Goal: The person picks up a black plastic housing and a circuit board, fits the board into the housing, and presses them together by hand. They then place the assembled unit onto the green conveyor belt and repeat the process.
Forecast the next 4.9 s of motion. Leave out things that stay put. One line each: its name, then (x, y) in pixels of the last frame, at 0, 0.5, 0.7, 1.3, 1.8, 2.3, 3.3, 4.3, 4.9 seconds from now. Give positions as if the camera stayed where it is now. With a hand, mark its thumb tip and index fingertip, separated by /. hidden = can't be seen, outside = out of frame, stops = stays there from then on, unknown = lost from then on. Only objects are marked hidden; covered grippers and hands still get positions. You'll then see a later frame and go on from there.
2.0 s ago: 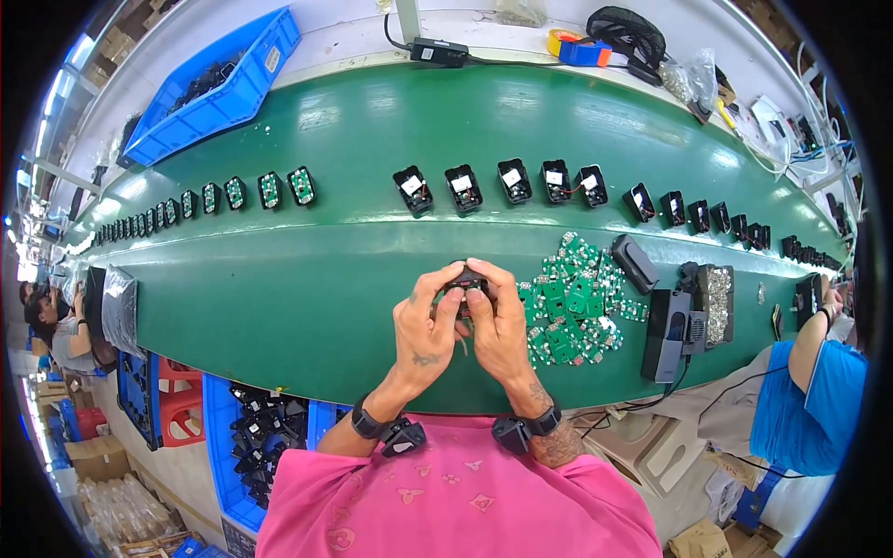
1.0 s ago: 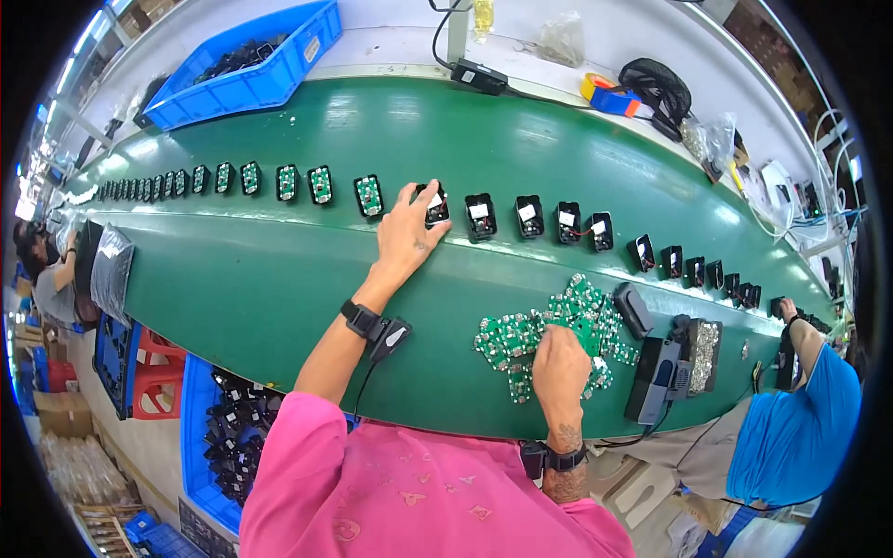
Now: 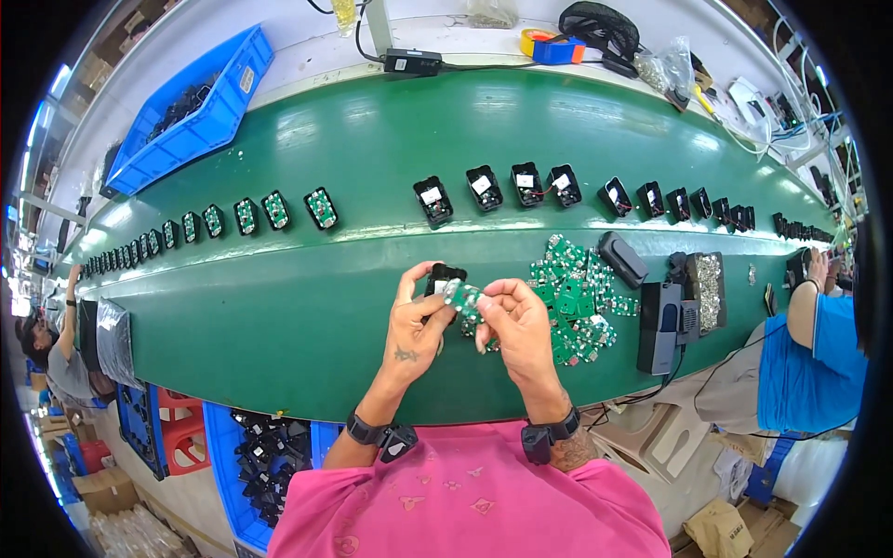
black plastic housing: (445, 283) (457, 295) (469, 291) (477, 299) (484, 303) (471, 295) (472, 295) (480, 296) (480, 295)
green circuit board: (465, 299) (464, 299) (465, 309) (470, 308) (471, 313) (477, 308) (476, 316) (482, 316) (488, 314)
left hand: (447, 311)/(461, 296) (467, 324)/(450, 257) (472, 319)/(463, 263) (477, 319)/(474, 274) (483, 321)/(481, 281) (467, 324)/(465, 273) (461, 328)/(479, 279) (471, 330)/(487, 283) (471, 329)/(489, 284)
right hand: (481, 300)/(482, 294) (481, 301)/(486, 294) (485, 306)/(485, 296) (479, 305)/(481, 290) (475, 313)/(476, 306) (495, 320)/(500, 315) (487, 329)/(491, 326) (493, 326)/(501, 332) (496, 324)/(495, 324)

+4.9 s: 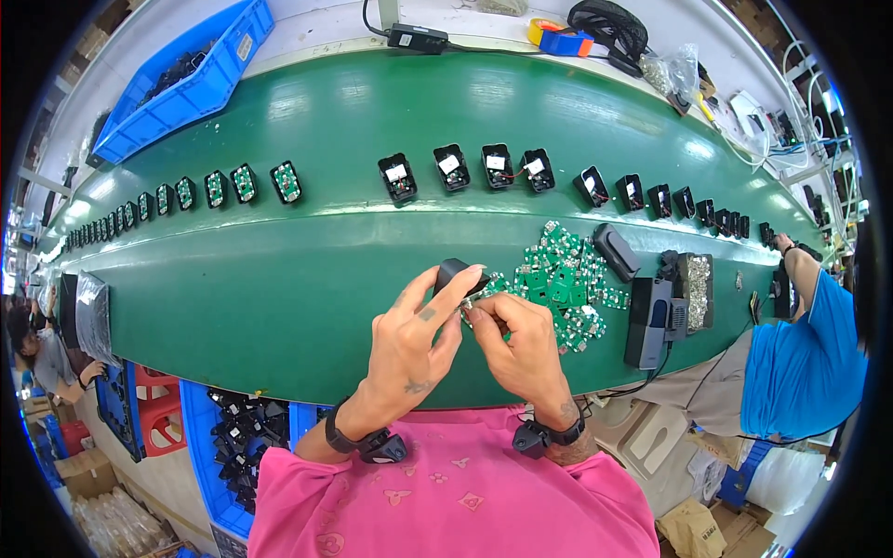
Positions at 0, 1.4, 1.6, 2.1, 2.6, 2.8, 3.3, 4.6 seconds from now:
black plastic housing: (460, 280) (480, 271) (476, 267) (476, 282) (475, 283) (474, 285) (478, 282) (333, 170)
black plastic housing: (398, 179) (398, 179) (398, 179) (398, 179) (398, 179) (398, 179) (398, 179) (417, 225)
green circuit board: (467, 301) (482, 299) (482, 293) (475, 284) (475, 283) (474, 285) (477, 289) (333, 168)
left hand: (449, 317)/(471, 269) (463, 295)/(472, 256) (454, 290)/(467, 250) (466, 283)/(460, 257) (464, 276)/(459, 258) (463, 278)/(460, 263) (464, 287)/(460, 267) (434, 242)/(433, 206)
right hand: (475, 312)/(475, 312) (483, 306)/(490, 323) (485, 294)/(492, 315) (485, 285)/(492, 280) (482, 280)/(484, 250) (482, 282)/(484, 252) (474, 284)/(473, 254) (502, 302)/(508, 275)

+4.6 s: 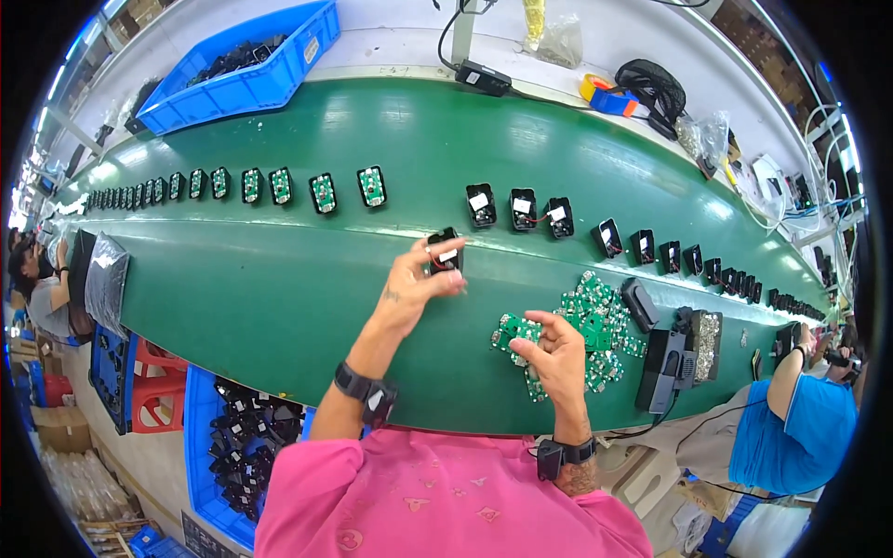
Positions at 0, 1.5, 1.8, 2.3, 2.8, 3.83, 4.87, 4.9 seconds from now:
black plastic housing: (445, 254) (505, 315) (502, 312) (505, 303) (513, 308) stops
green circuit board: (520, 332) (492, 332) (493, 329) (499, 324) (503, 330) stops
left hand: (458, 273)/(462, 238) (499, 339)/(495, 295) (496, 331)/(491, 286) (487, 332)/(497, 285) (494, 339)/(509, 291) (494, 336)/(500, 286) stops
right hand: (516, 340)/(525, 315) (494, 334)/(492, 322) (507, 329)/(505, 321) (510, 336)/(513, 336) (514, 345)/(515, 344) stops

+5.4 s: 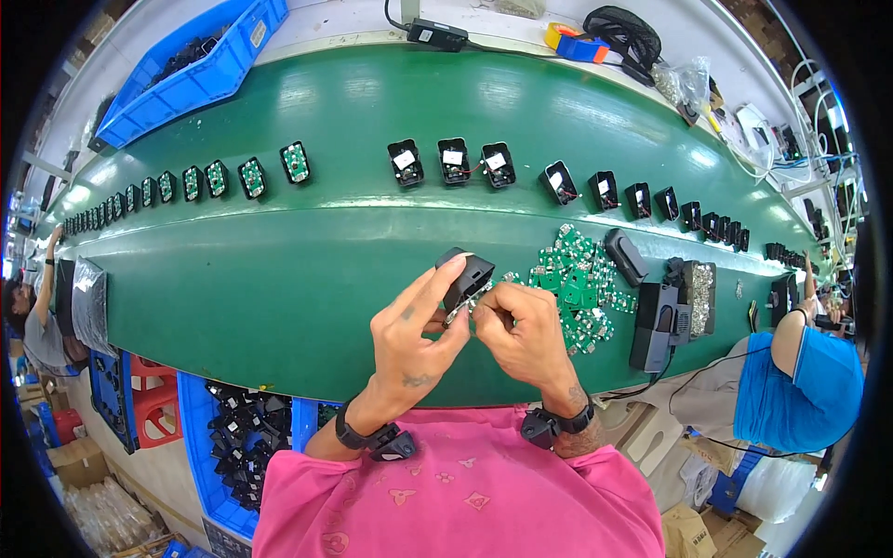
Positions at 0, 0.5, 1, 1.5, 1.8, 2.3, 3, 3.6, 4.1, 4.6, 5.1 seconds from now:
black plastic housing: (466, 276) (480, 248) (498, 233) (518, 264) (492, 266) (453, 254) (379, 191) (354, 158) stops
black plastic housing: (406, 163) (406, 163) (406, 163) (406, 163) (406, 163) (406, 163) (406, 163) (405, 162) (449, 222) (466, 247) (466, 243)
green circuit board: (469, 303) (487, 267) (507, 259) (515, 280) (495, 286) (452, 255) (379, 189) (354, 156) stops
green circuit board: hidden hidden hidden hidden hidden hidden hidden (518, 292) (526, 260) (479, 289) (513, 253)
left hand: (458, 309)/(455, 255) (476, 280)/(464, 233) (488, 242)/(477, 219) (494, 288)/(508, 244) (471, 278)/(484, 238) (447, 253)/(447, 228) (374, 186)/(375, 171) (416, 198)/(398, 138) (466, 251)/(452, 198) (482, 275)/(486, 234) (482, 264)/(482, 262)
right hand: (480, 309)/(485, 313) (496, 284)/(502, 281) (501, 273)/(509, 267) (514, 280)/(519, 295) (500, 287)/(510, 298) (466, 255)/(470, 239) (462, 213)/(461, 191) (513, 308)/(517, 280) (526, 266)/(529, 261) (479, 280)/(469, 253) (514, 246)/(508, 242)

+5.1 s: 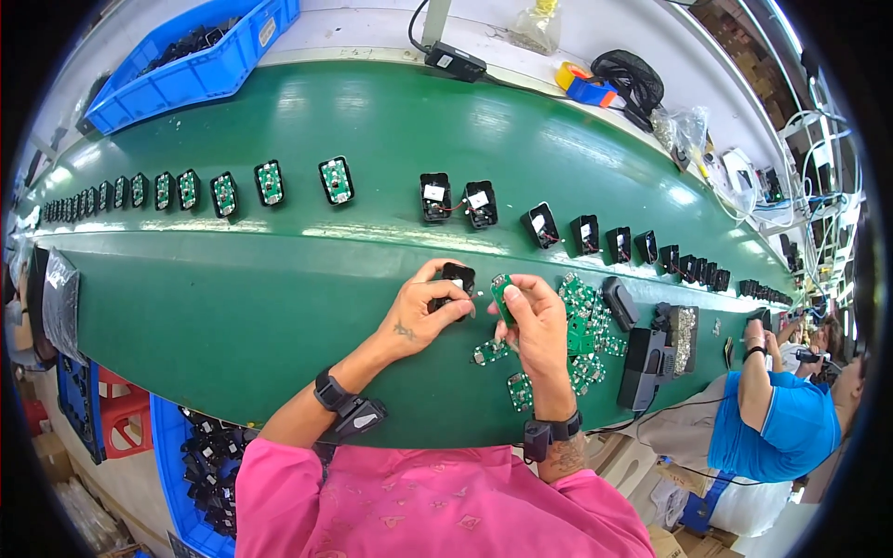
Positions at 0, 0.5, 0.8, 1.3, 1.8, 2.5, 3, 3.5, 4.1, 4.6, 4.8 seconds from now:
black plastic housing: (453, 286) (453, 291) (455, 286) (473, 298) (474, 290) (474, 288) (479, 284) (475, 284) (483, 295) (489, 289) (488, 289)
green circuit board: (504, 299) (474, 288) (467, 290) (465, 301) (470, 295) (469, 294) (476, 297) (472, 298) (482, 308) stops
left hand: (469, 310)/(468, 308) (463, 299)/(464, 303) (467, 303)/(464, 254) (474, 309)/(478, 269) (469, 300)/(471, 263) (470, 299)/(473, 264) (467, 302)/(478, 261) (463, 305)/(482, 270) (471, 317)/(491, 281) (481, 315)/(486, 269) (488, 324)/(492, 276)
right hand: (506, 291)/(498, 287) (487, 305)/(487, 289) (485, 312)/(478, 291) (481, 308)/(478, 290) (485, 298)/(485, 298) (484, 297)/(475, 294) (483, 309)/(484, 309) (482, 310)/(484, 308) (489, 320)/(490, 317) (499, 303)/(503, 301) (500, 305)/(505, 303)

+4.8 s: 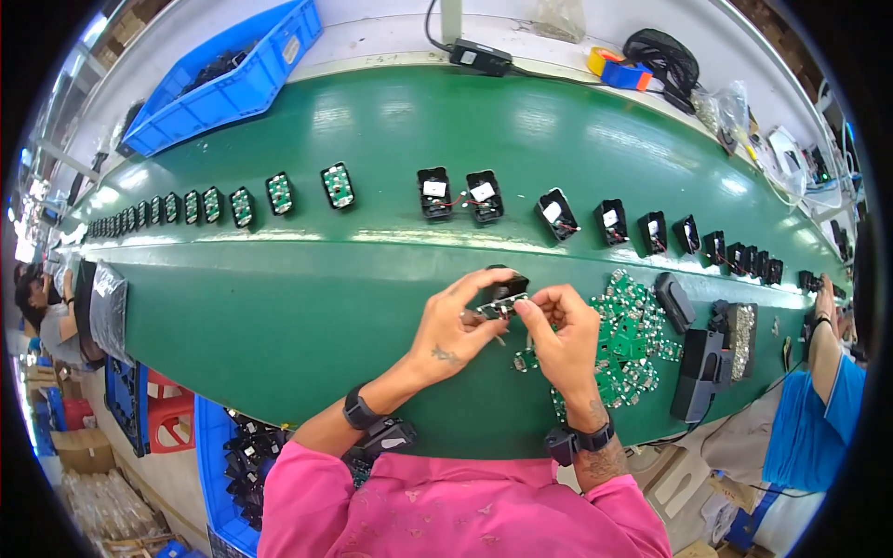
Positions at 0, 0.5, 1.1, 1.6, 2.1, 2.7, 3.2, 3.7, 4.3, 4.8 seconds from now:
black plastic housing: (504, 287) (512, 295) (512, 293) (512, 292) (506, 295) (511, 285) (515, 278) (513, 287) (524, 295) (519, 297)
green circuit board: (501, 306) (524, 311) (503, 308) (509, 295) (506, 295) (510, 287) (517, 282) (514, 305) (523, 300) (519, 297)
left hand: (506, 327)/(508, 273) (493, 327)/(508, 264) (493, 308)/(504, 270) (499, 300)/(505, 261) (503, 291)/(502, 267) (506, 292)/(502, 260) (501, 298)/(505, 256) (496, 303)/(503, 258) (511, 303)/(519, 265) (515, 294)/(512, 274)
right hand: (520, 306)/(527, 303) (535, 293)/(533, 314) (511, 313)/(512, 336) (519, 300)/(528, 316) (518, 302)/(528, 269) (523, 304)/(529, 299) (524, 306)/(534, 285) (527, 308)/(523, 313) (533, 297)/(534, 311) (529, 296)/(534, 270)

